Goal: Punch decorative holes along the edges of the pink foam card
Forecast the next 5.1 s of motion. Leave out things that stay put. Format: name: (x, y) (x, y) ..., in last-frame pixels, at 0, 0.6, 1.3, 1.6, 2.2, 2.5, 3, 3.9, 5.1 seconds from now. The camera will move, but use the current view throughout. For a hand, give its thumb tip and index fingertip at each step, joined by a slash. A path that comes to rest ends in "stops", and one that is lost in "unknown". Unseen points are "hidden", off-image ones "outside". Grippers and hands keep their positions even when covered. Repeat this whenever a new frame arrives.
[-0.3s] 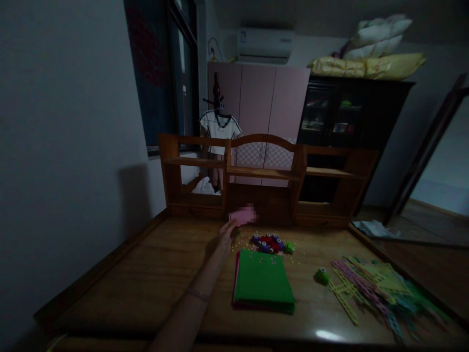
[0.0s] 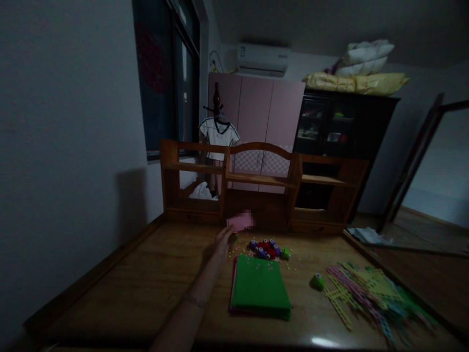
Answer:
pink foam card with punched edges: (240, 222) (241, 221) (247, 225) (247, 225) (254, 225) (257, 229) (255, 229) (257, 227) (259, 256)
left hand: (233, 229)/(233, 227) (234, 231)/(233, 227) (241, 228)/(240, 226) (246, 229)/(244, 226) (251, 237)/(248, 226) (255, 242)/(254, 234) (253, 238)/(252, 239) (256, 239)/(250, 241) (255, 265)/(254, 244)

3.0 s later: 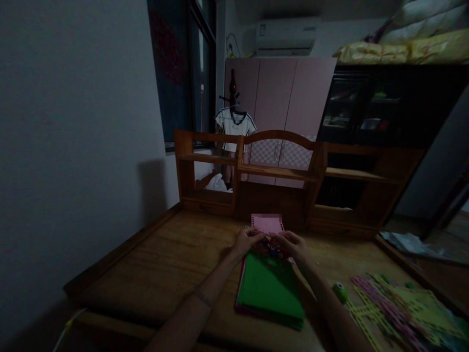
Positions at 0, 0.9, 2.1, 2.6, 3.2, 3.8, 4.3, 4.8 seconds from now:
pink foam card with punched edges: (267, 225) (270, 224) (270, 255) (268, 281) (265, 279) (264, 280) stops
left hand: (265, 235)/(264, 236) (267, 236)/(262, 238) (265, 264)/(265, 242) (263, 301)/(273, 291) (252, 316)/(270, 300) (250, 317)/(266, 305) (248, 319)/(265, 308) (253, 326)/(268, 307)
right hand: (279, 237)/(277, 237) (278, 237)/(280, 238) (279, 266)/(281, 248) (285, 292)/(283, 278) (289, 317)/(273, 295) (285, 318)/(271, 297) stops

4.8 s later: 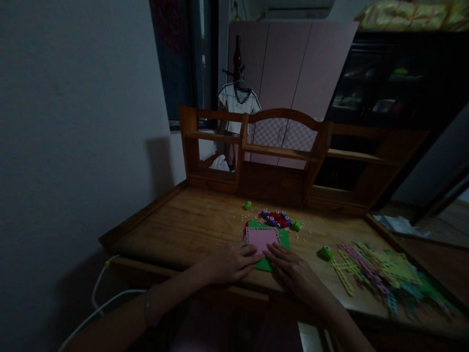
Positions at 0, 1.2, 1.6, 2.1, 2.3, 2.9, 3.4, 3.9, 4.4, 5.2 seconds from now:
left hand: (253, 269)/(265, 257) (243, 273)/(255, 257) (242, 274)/(255, 257) (242, 275)/(254, 257) (242, 275)/(254, 257) (245, 275)/(256, 257) (266, 282)/(271, 257) (252, 283)/(262, 257) (251, 289)/(260, 258) (247, 296)/(254, 261)
right hand: (277, 267)/(266, 252) (289, 269)/(279, 253) (286, 269)/(277, 251) (273, 268)/(264, 254) (278, 268)/(268, 255) (289, 273)/(281, 255) (285, 275)/(273, 256) (294, 272)/(280, 252) (293, 275)/(281, 255) (290, 274)/(281, 252)

